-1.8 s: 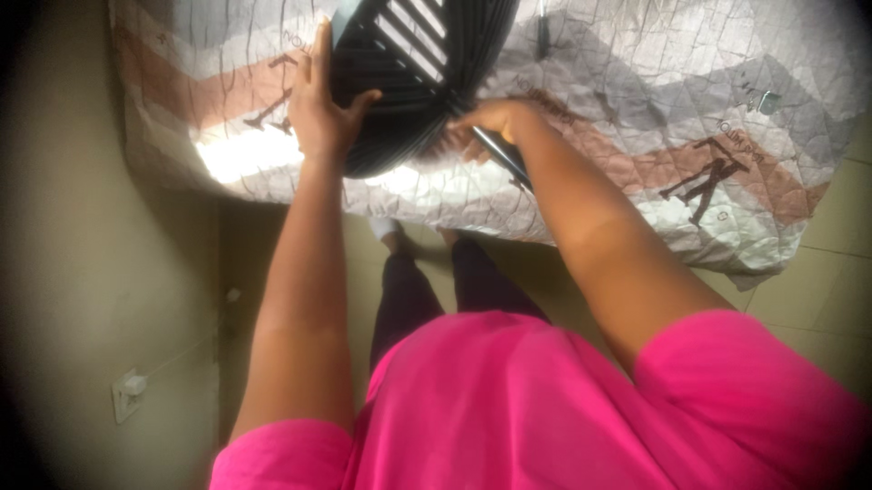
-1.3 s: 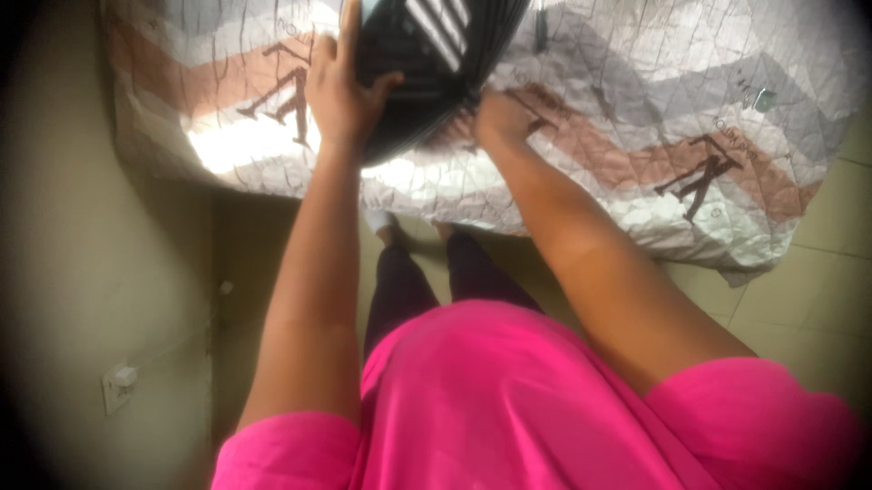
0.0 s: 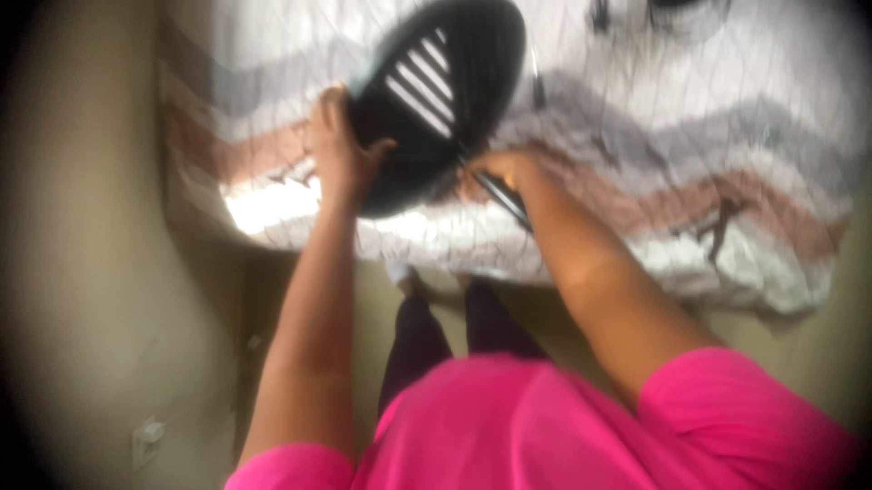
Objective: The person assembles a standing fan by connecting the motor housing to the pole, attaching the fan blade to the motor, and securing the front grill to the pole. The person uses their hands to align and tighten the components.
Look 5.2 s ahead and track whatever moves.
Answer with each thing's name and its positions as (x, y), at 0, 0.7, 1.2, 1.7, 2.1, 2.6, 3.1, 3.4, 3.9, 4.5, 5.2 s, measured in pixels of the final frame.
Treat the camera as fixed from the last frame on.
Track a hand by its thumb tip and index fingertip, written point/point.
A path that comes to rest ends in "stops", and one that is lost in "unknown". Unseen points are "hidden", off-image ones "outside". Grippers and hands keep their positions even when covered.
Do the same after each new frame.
round black slotted fan base: (433, 103) (434, 109) (434, 107) (449, 107) (452, 111) (458, 114) (462, 112) (452, 112) (398, 104) (386, 84) (379, 75)
black and chrome fan pole: (507, 201) (508, 206) (508, 209) (518, 219) (526, 227) (537, 262) (548, 297) (540, 289) (526, 275) (507, 256) (509, 277)
left hand: (395, 141)/(340, 81) (400, 153)/(375, 52) (404, 157)/(367, 63) (416, 152)/(395, 56) (418, 154)/(391, 68) (427, 155)/(413, 69) (419, 161)/(395, 75) (417, 158)/(391, 72) (381, 128)/(340, 57) (391, 112)/(428, 62) (386, 107)/(412, 55)
right hand: (464, 172)/(464, 181) (455, 180)/(463, 180) (453, 175)/(460, 184) (478, 177)/(496, 160) (468, 184)/(470, 189) (474, 187)/(491, 164) (466, 181)/(471, 184) (478, 175)/(488, 172) (442, 153)/(451, 145) (422, 149)/(422, 159) (418, 151)/(423, 142)

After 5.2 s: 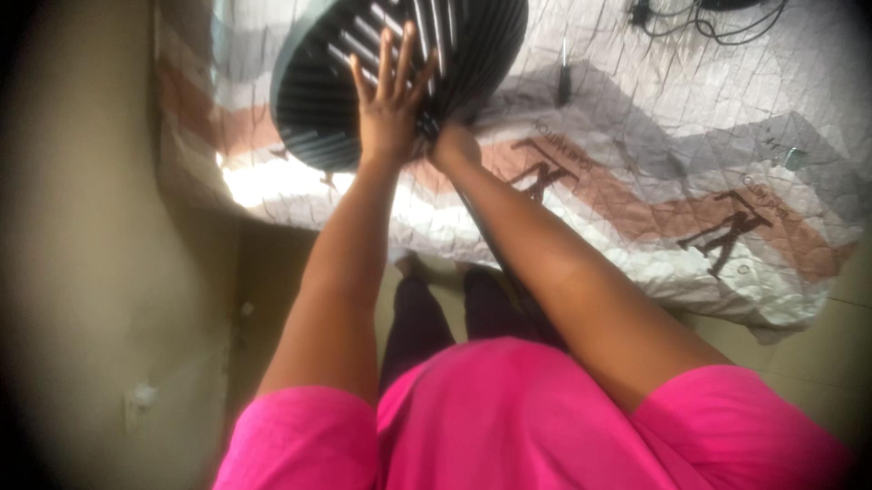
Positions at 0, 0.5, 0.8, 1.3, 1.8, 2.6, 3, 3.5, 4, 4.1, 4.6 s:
round black slotted fan base: (399, 65) (394, 60) (398, 51) (408, 54) (406, 43) (386, 29) stops
black and chrome fan pole: (515, 283) (495, 259) (499, 257) (504, 255) (499, 266) (617, 219) (598, 195) (562, 174) (586, 165) (592, 177) (689, 241)
left hand: (405, 102)/(439, 48) (385, 104)/(432, 51) (383, 107)/(435, 50) (437, 138)/(442, 58) (408, 119)/(434, 58) (428, 181)/(402, 120) (413, 171)/(411, 163) (352, 174)/(361, 171) (360, 162)/(372, 166) (361, 155)/(373, 160) (444, 152)/(457, 152)
right hand: (432, 143)/(437, 133) (413, 135)/(417, 123) (397, 126)/(395, 74) (428, 130)/(426, 144) (429, 131)/(429, 132) (456, 178)/(451, 158) (426, 180)/(423, 170) (450, 197)/(459, 194) (526, 167)/(520, 162) (541, 173)/(528, 170) (640, 223)/(627, 217)

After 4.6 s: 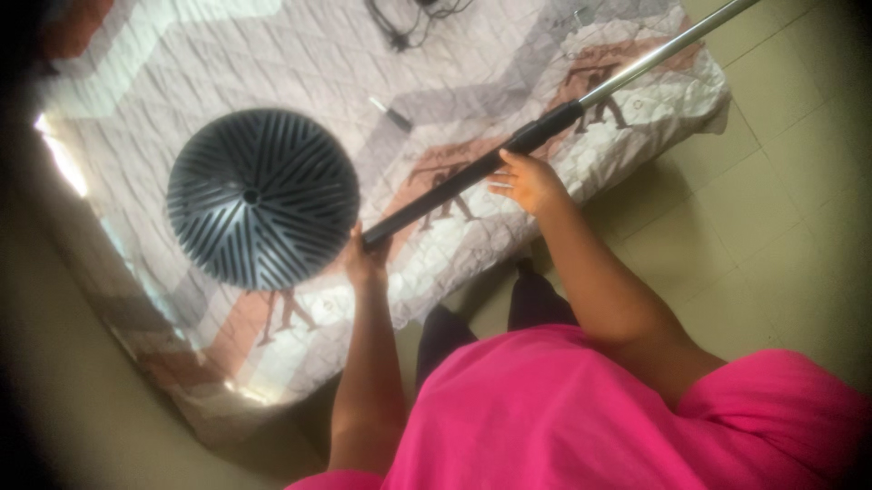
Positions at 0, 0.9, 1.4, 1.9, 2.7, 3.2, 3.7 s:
black and chrome fan pole: (540, 132) outside outside outside outside stops
left hand: (353, 232)/(363, 224) (481, 114)/(470, 95) (462, 82)/(457, 88) (456, 53)/(446, 63) (426, 101)/(422, 106) (360, 173)/(360, 173) (299, 187)/(263, 189)
right hand: (506, 151)/(499, 155) outside outside outside (500, 18)/(490, 26) (429, 80)/(419, 88) (395, 114)/(388, 122)

